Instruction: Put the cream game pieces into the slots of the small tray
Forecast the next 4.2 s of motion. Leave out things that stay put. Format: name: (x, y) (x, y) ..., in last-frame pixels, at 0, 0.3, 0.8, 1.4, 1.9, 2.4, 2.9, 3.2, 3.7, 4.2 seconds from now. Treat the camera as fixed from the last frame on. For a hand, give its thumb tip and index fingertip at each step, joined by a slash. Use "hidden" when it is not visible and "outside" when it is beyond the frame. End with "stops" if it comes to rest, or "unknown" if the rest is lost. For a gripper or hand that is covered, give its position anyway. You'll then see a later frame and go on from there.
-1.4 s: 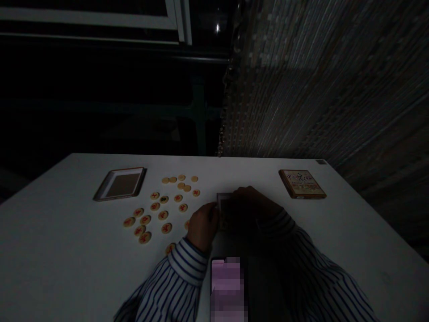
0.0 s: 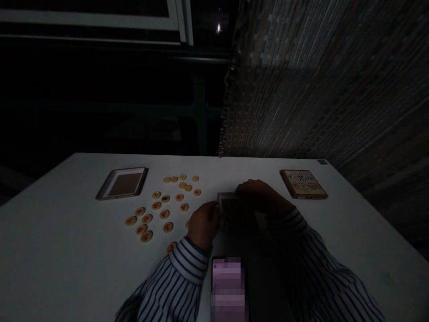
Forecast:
cream disc with black character: (166, 199) (166, 199) (166, 199) (166, 199) (166, 199) (166, 199) (166, 198) (165, 196) (164, 194) (176, 196)
left hand: (217, 208)/(220, 203) (216, 208)/(218, 203) (214, 205)/(216, 203) (150, 203)/(151, 200) (138, 199)/(140, 195) (151, 204)/(156, 198) (132, 202)/(138, 195) (128, 201)/(134, 194) (150, 199)/(156, 194) (169, 197)/(174, 192)
right hand: (242, 196)/(239, 195) (241, 195)/(239, 195) (241, 191)/(239, 191) (229, 194)/(226, 190) (202, 194)/(201, 192) (169, 200)/(170, 195) (165, 201)/(167, 197) (163, 198)/(166, 194) (162, 199)/(164, 192) (174, 203)/(177, 194)

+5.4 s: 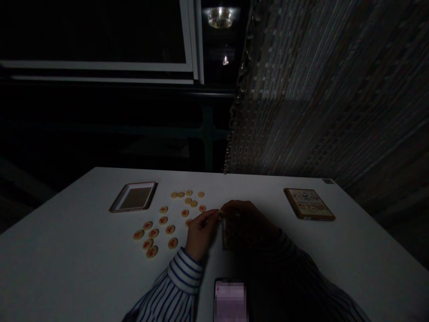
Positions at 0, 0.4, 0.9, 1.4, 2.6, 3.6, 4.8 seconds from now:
left hand: (219, 215)/(221, 212) (218, 217)/(219, 215) (219, 218)/(221, 217) (215, 216)/(217, 215) (218, 217)/(219, 218) (218, 219)/(218, 218) (217, 226)/(222, 218)
right hand: (225, 215)/(221, 214) (224, 219)/(220, 216) (224, 218)/(220, 216) (226, 217)/(220, 213) (224, 219)/(219, 214) (223, 218)/(218, 216) (228, 225)/(232, 222)

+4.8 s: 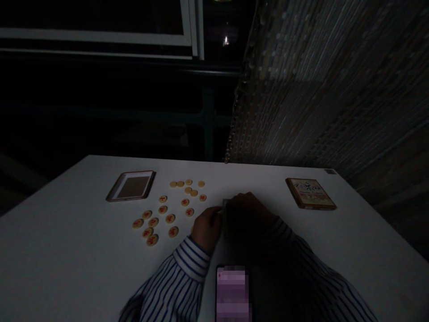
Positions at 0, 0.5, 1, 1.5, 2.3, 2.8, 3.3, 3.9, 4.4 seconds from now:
cream disc with dark character: (188, 190) (188, 190) (188, 190) (188, 190) (188, 190) (188, 190) (187, 190) (188, 180) (187, 178)
left hand: (218, 215)/(223, 207) (219, 215)/(222, 208) (218, 216)/(223, 208) (218, 214)/(222, 208) (181, 190)/(182, 184) (177, 198)/(179, 190) (176, 198)/(179, 189) (176, 182)/(178, 174) (188, 183)/(187, 175)
right hand: (229, 214)/(233, 211) (229, 217)/(234, 214) (230, 219)/(235, 216) (231, 214)/(234, 210) (222, 194)/(219, 190) (193, 192)/(194, 188) (186, 191)/(188, 188) (186, 180)/(187, 180) (189, 175)/(188, 177)

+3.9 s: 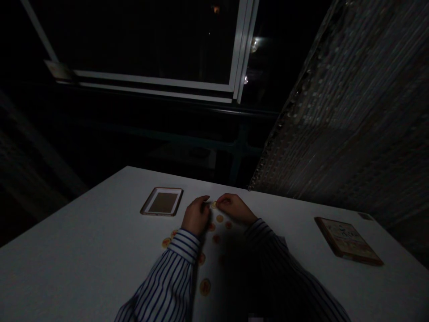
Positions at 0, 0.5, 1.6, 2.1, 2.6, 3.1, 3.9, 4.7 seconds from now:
cream disc with dark character: (217, 204) (217, 202) (217, 201) (228, 203) (241, 219) (247, 225) (251, 233) (251, 231)
left hand: (207, 206)/(209, 197) (219, 208)/(217, 200) (218, 205)/(219, 197) (229, 210)/(229, 200) (243, 226)/(242, 215) (254, 231)/(247, 224) (255, 239)/(250, 233) (251, 235)/(249, 230)
right hand: (217, 204)/(216, 205) (221, 201)/(219, 202) (229, 198)/(227, 198) (247, 205)/(243, 205) (259, 218)/(254, 215) (262, 223)/(257, 220) (259, 234)/(253, 231) (257, 234)/(251, 229)

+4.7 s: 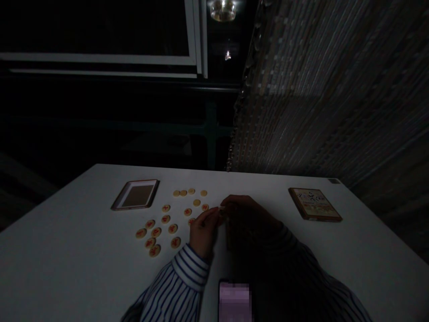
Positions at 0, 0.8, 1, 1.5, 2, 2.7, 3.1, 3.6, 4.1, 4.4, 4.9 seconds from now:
cream disc with dark character: (222, 209) (221, 211) (221, 212) (236, 208) hidden hidden hidden hidden hidden hidden hidden
left hand: (220, 213)/(220, 209) (219, 212)/(219, 210) (219, 212)/(220, 209) (221, 215)/(223, 213) (222, 221)/(224, 214) stops
right hand: (225, 212)/(222, 208) (223, 219)/(219, 211) (224, 219)/(221, 213) (233, 213)/(231, 209) (235, 215)/(238, 216) (231, 220)/(234, 219) (232, 220)/(235, 219) (232, 222)/(235, 221) (230, 224)/(235, 222) (232, 222)/(235, 220) (242, 212)/(238, 204)

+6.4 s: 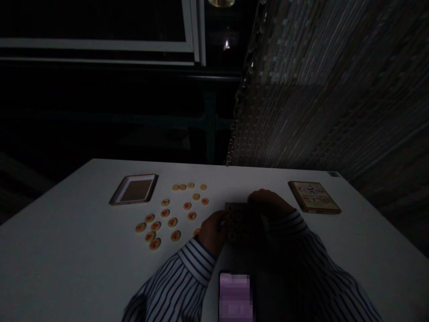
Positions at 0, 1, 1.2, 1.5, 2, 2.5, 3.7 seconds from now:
cream disc with red character: (203, 187) (203, 187) (203, 187) (203, 187) (202, 186) (200, 182) (195, 183)
left hand: (226, 223)/(230, 212) (181, 200)/(181, 192) (182, 202)/(183, 195) (181, 199)/(182, 191) (182, 185)/(185, 177) (189, 188)/(193, 182) (187, 184)/(189, 183)
right hand: (254, 203)/(252, 203) (225, 188)/(222, 187) (212, 188)/(209, 183) (204, 189)/(201, 185) (202, 187)/(202, 189) (197, 182)/(198, 186) (193, 186)/(191, 183)

